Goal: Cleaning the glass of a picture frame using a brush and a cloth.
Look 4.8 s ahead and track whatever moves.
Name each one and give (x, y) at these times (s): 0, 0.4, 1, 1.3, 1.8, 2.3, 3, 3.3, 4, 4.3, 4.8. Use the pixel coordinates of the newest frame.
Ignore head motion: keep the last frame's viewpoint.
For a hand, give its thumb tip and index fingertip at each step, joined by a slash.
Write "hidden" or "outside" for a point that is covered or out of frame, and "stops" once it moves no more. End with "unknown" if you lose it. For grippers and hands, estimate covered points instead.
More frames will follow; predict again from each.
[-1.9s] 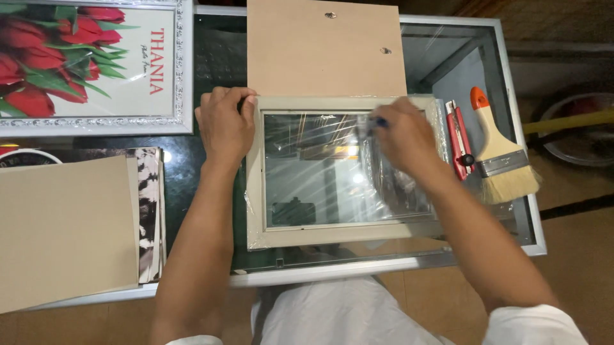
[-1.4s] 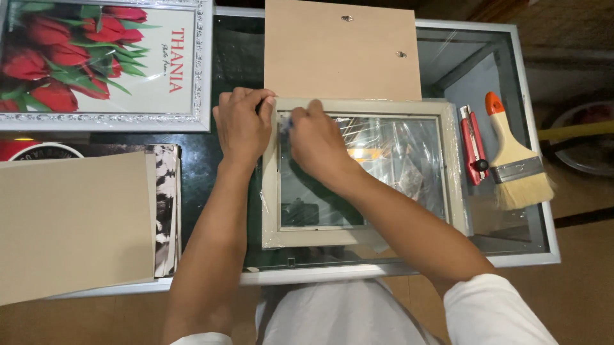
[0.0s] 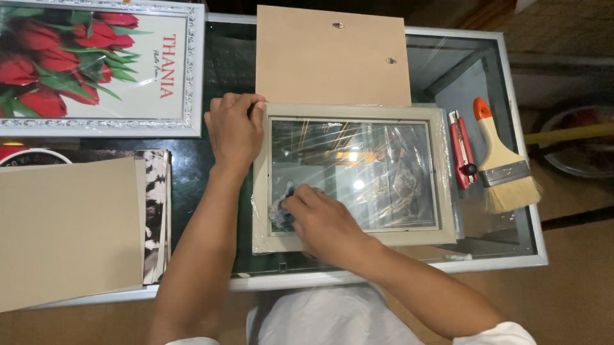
blue and white cloth: (282, 208) (406, 203) (403, 153) (301, 144) (421, 140) (277, 159) (325, 192) (324, 174) (294, 157) (426, 152) (276, 133)
right hand: (303, 219)/(291, 203) (409, 214)/(405, 196) (400, 160)/(402, 146) (316, 157)/(315, 143) (415, 146)/(422, 136) (287, 168)/(281, 154) (330, 202)/(327, 185) (333, 187)/(331, 169) (310, 170)/(304, 153) (421, 159)/(425, 145) (285, 147)/(287, 137)

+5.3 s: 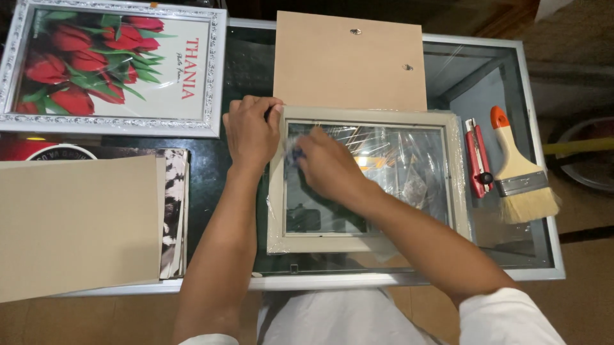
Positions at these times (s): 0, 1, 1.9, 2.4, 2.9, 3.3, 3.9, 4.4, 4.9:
blue and white cloth: (294, 152) (423, 221) (355, 179) (422, 171) (298, 160) (393, 145) (426, 133) (427, 220) (345, 198)
right hand: (303, 164)/(301, 152) (433, 231)/(422, 214) (364, 190)/(358, 175) (423, 184)/(422, 168) (317, 166)/(309, 154) (395, 156)/(398, 146) (431, 145)/(425, 131) (437, 233)/(423, 216) (357, 209)/(347, 193)

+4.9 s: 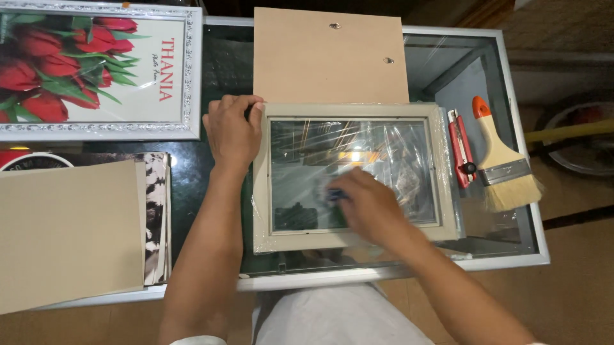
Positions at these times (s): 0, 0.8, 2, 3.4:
blue and white cloth: (331, 194) (362, 167) (271, 131) (399, 127)
right hand: (343, 204)/(333, 189) (370, 179)/(362, 164) (285, 143)/(279, 129) (409, 134)/(409, 123)

